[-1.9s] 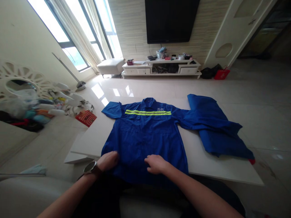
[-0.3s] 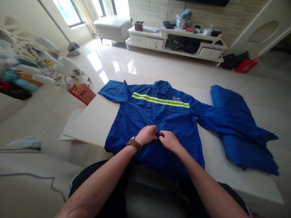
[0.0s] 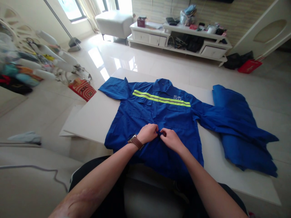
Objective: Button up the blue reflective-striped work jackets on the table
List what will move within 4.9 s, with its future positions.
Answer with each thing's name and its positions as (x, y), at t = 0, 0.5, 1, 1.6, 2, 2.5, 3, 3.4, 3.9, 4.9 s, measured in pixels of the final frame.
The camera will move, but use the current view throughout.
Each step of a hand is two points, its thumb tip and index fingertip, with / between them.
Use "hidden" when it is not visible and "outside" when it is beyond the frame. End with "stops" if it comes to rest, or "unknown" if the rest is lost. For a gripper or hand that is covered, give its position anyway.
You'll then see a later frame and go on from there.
right hand: (162, 135)/(159, 135) (164, 134)/(161, 133) (160, 134)/(159, 134) (160, 133)/(159, 133) (162, 132)/(160, 131) (163, 132)/(160, 131) (164, 132)/(160, 131) (163, 132)/(159, 130) (161, 131)/(159, 131) (162, 127)/(163, 129)

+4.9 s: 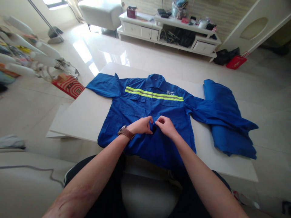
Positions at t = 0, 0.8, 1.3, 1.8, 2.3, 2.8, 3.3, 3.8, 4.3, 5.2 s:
blue reflective-striped work jacket: (151, 114) (150, 117) (151, 116) (152, 117) (151, 117) (150, 119) (151, 119) (152, 120) (151, 121) (152, 126)
left hand: (151, 132)/(154, 125) (146, 126)/(147, 122) (151, 124)/(151, 126) (157, 125)/(156, 128) (153, 123)/(154, 126) (152, 124)/(152, 121) (153, 124)/(156, 122) (152, 127)/(156, 125) (149, 127)/(151, 123) (150, 129)/(149, 127)
right hand: (156, 122)/(157, 123) (155, 132)/(153, 130) (157, 131)/(155, 127) (156, 128)/(156, 124) (156, 124)/(154, 124) (156, 122)/(156, 125) (157, 122)/(155, 122) (161, 121)/(160, 122) (156, 134)/(156, 136) (155, 127)/(153, 126)

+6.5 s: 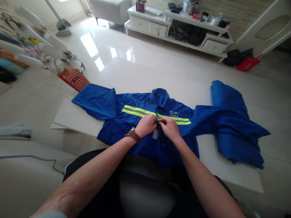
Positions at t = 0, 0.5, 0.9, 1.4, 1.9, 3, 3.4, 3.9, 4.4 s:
blue reflective-striped work jacket: (155, 125) (155, 126) (155, 126) (155, 127) (155, 128) (152, 118) (152, 114) (154, 113) (159, 137)
left hand: (154, 123)/(156, 124) (154, 123)/(156, 125) (153, 123)/(156, 125) (150, 123)/(153, 123) (130, 104)/(131, 100) (137, 132)/(137, 112) (143, 127)/(139, 111) (149, 136)/(148, 125) (123, 129)/(120, 125)
right hand: (160, 122)/(158, 122) (160, 122)/(157, 122) (159, 122)/(157, 122) (168, 120)/(167, 120) (199, 113)/(197, 111) (163, 136)/(164, 119) (162, 132)/(162, 120) (183, 122)/(184, 124) (225, 175)/(221, 169)

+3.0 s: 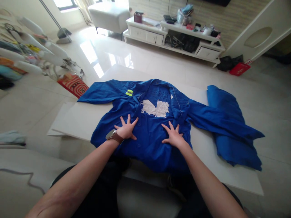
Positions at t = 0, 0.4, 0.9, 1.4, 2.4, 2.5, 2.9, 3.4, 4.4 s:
blue reflective-striped work jacket: (151, 123) (151, 119) (153, 118) (161, 151) (154, 159) stops
left hand: (136, 137)/(137, 117) (143, 132)/(139, 116) (148, 140)/(147, 130) (123, 134)/(120, 131) (88, 194)/(85, 172) (87, 195)/(84, 172) (85, 195)/(84, 172) (84, 197)/(83, 173) (86, 193)/(85, 171)
right hand: (163, 141)/(163, 123) (161, 137)/(161, 124) (181, 126)/(182, 128) (224, 177)/(221, 172) outside/(235, 203) stops

